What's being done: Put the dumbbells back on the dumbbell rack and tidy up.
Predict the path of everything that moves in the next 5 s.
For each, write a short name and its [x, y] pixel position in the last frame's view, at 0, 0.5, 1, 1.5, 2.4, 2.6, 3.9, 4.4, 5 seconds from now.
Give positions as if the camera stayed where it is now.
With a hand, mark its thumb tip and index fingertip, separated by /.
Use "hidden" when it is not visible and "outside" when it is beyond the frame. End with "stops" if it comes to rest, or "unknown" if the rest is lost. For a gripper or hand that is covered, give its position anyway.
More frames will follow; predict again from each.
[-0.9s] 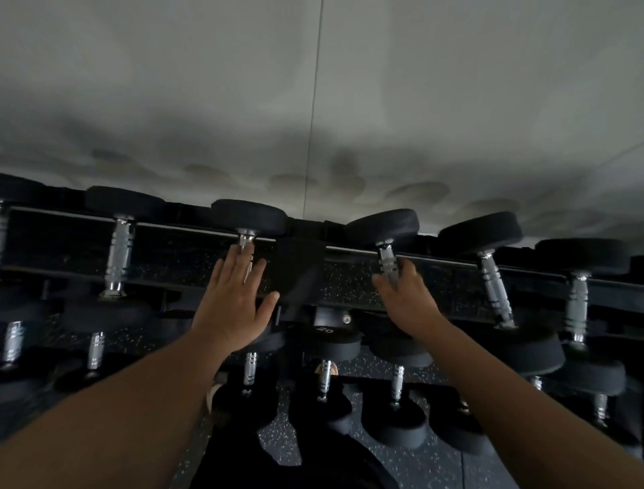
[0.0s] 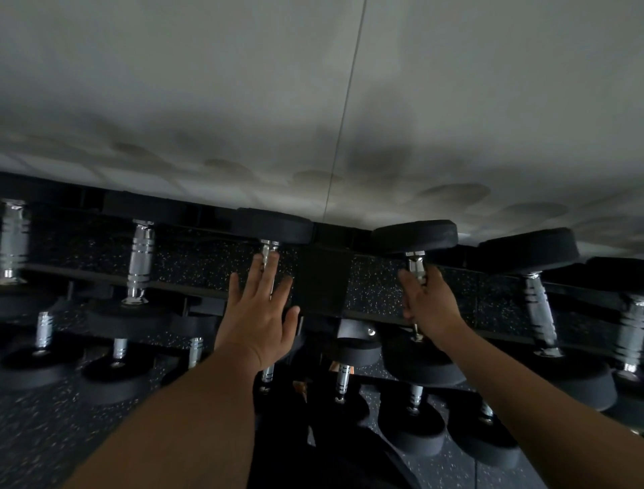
black dumbbell with chrome handle: [419, 294] [402, 300] [384, 301] stops
black dumbbell with chrome handle: [539, 313] [539, 313] [539, 313] [539, 313] [539, 313] [537, 312] [527, 316] [512, 316] [507, 318]
left hand: [295, 305]/[285, 278] [296, 306]/[288, 278] [297, 306]/[290, 275] [298, 306]/[291, 279] [446, 336]/[424, 292] [451, 326]/[424, 286] [433, 326]/[408, 292] stops
right hand: [402, 270]/[407, 276] [392, 273]/[395, 282] [375, 272]/[381, 280] [379, 282]/[388, 281] [509, 329]/[520, 305] [519, 315]/[541, 289] [513, 284]/[516, 295] [505, 286]/[504, 297] [499, 294]/[500, 301]

